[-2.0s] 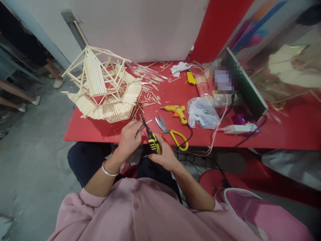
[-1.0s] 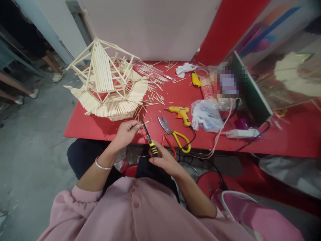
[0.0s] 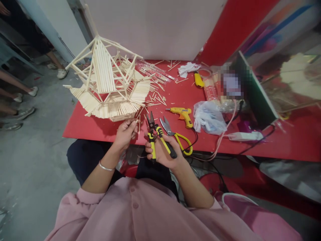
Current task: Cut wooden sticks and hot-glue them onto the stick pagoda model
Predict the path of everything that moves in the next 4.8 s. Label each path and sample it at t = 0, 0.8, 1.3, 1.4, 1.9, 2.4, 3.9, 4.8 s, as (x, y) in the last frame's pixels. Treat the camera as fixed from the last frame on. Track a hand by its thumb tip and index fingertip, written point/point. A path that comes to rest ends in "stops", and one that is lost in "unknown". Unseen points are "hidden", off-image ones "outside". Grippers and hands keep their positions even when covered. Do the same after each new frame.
black and yellow pliers: (156, 135) (148, 125) stops
scissors with red and yellow handles: (173, 135) (169, 135) (184, 128) (196, 125) (168, 137) (161, 130) (149, 143) (148, 146)
short wooden stick: (137, 119) (139, 135) (141, 137) (143, 136) (146, 138) (147, 134) (137, 138) (138, 140)
left hand: (138, 120)/(138, 122) (143, 128)/(141, 129) (144, 130)/(142, 130) (145, 130)/(142, 130) (150, 132)/(147, 131) (149, 136)/(149, 135) (142, 136)/(144, 134) (140, 138)/(139, 132)
right hand: (161, 135)/(146, 137) (171, 146)/(177, 133) (182, 136)/(186, 122) (187, 134)/(192, 119) (160, 142)/(167, 130) (150, 134)/(155, 123) (142, 148)/(149, 133) (141, 152)/(145, 139)

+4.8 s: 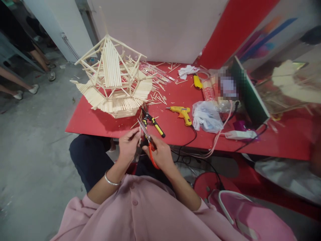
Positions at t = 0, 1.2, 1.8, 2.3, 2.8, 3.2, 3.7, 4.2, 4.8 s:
scissors with red and yellow handles: (149, 141) (145, 141) (145, 141) (145, 140) (159, 138) (175, 130) (182, 134) stops
short wooden stick: (140, 135) (136, 133) (136, 133) (136, 133) (136, 134) (131, 135) (124, 131) (124, 123) (122, 116)
left hand: (142, 133)/(140, 128) (140, 133)/(141, 130) (140, 133)/(141, 129) (139, 132)/(140, 128) (138, 132)/(136, 125) (132, 128)/(130, 124) (118, 122)/(118, 121) (107, 116)/(114, 123) (122, 120)/(126, 127)
right hand: (142, 146)/(146, 135) (139, 146)/(144, 134) (138, 145)/(142, 133) (138, 146)/(143, 133) (155, 139)/(161, 130) (173, 134)/(176, 129) (130, 139)/(131, 144) (128, 135)/(130, 143) (123, 115)/(123, 117)

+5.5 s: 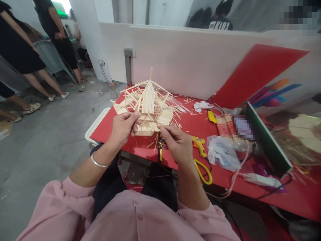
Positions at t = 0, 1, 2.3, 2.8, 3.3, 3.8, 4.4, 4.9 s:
short wooden stick: (148, 118) (141, 109) (179, 143) (178, 137) (178, 148) (170, 158) (148, 165) (143, 162)
yellow utility knife: (212, 117) (212, 117) (212, 117) (203, 133) (190, 156) (181, 160) (157, 167) (172, 154)
left hand: (141, 112)/(139, 120) (141, 111)/(140, 115) (184, 147)/(180, 146) (184, 139)/(177, 137) (183, 150)/(178, 153) (177, 158)/(176, 167) (151, 168)/(150, 171) (145, 164)/(146, 168)
right hand: (161, 130)/(157, 128) (143, 109)/(141, 102) (199, 121)/(195, 126) unknown

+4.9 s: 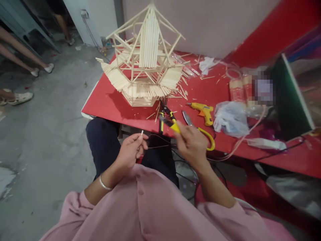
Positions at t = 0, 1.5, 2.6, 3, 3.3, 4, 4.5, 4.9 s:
short wooden stick: (141, 135) (148, 135) (146, 127) (147, 125) (147, 128) (145, 132) (148, 128) (149, 126)
yellow utility knife: (174, 126) (161, 139) (186, 123) (187, 115) (165, 129) (202, 117) (162, 134) (164, 129)
left hand: (143, 137)/(144, 141) (150, 136)/(150, 142) (150, 128)/(150, 129) (150, 127)/(149, 129) (152, 128)/(149, 130) (146, 134)/(147, 135) (147, 132)/(150, 134) (147, 129)/(152, 131)
right hand: (177, 134)/(176, 124) (164, 144)/(161, 133) (185, 130)/(187, 119) (185, 123)/(189, 111) (168, 137)/(166, 123) (193, 127)/(194, 116) (166, 140)/(164, 129) (168, 136)/(167, 125)

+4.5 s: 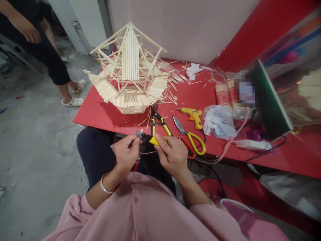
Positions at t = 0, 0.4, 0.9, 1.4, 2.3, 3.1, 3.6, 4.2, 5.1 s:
short wooden stick: (140, 134) (140, 133) (123, 137) (133, 119) (115, 85) (116, 74) (118, 73) (119, 72) (119, 68)
yellow utility knife: (152, 140) (155, 135) (213, 113) (198, 94) (205, 92) stops
yellow hot glue gun: (193, 115) (193, 115) (193, 115) (193, 115) (213, 110) (216, 134) (187, 117) (244, 69) (153, 31)
left hand: (138, 138)/(141, 140) (138, 135)/(143, 137) (124, 137)/(127, 135) (135, 123)/(135, 123) (119, 83)/(120, 94) (121, 76)/(120, 85) (121, 78)/(120, 86) (122, 80)/(121, 83) (121, 79)/(123, 83)
right hand: (158, 145)/(155, 134) (160, 141)/(158, 130) (204, 121)/(208, 113) (197, 90)/(204, 87) (206, 123)/(206, 120) (214, 145)/(218, 145) (187, 125)/(189, 123) (202, 102)/(223, 90) (149, 50)/(169, 30)

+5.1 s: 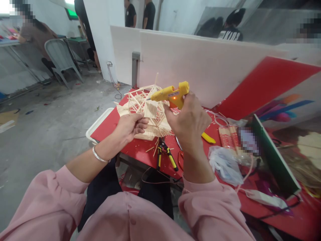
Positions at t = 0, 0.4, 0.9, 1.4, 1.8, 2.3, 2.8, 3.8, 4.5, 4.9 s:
black and yellow pliers: (164, 151) (164, 151) (164, 151) (164, 151) (164, 151) (164, 151) (164, 151) (164, 151) (165, 149) (190, 156)
short wooden stick: (144, 108) (144, 107) (144, 107) (144, 108) (144, 108) (144, 108) (144, 108) (164, 155) (153, 154) (151, 153)
yellow hot glue gun: (172, 94) (171, 93) (169, 93) (170, 92) (171, 93) (173, 92) (170, 93) (209, 154) (204, 152) (204, 152)
left hand: (144, 115)/(145, 118) (144, 115)/(145, 118) (144, 114)/(145, 117) (144, 114)/(144, 117) (144, 114)/(144, 117) (143, 115)/(144, 117) (143, 115)/(144, 117) (162, 161)/(159, 161) (150, 160)/(149, 161) (152, 159)/(150, 161)
right hand: (168, 103)/(182, 95) (168, 103)/(181, 94) (167, 103)/(178, 95) (167, 102)/(180, 96) (167, 103)/(180, 96) (169, 102)/(181, 94) (167, 103)/(179, 96) (207, 160)/(210, 163) (160, 164)/(171, 150) (191, 164)/(176, 156)

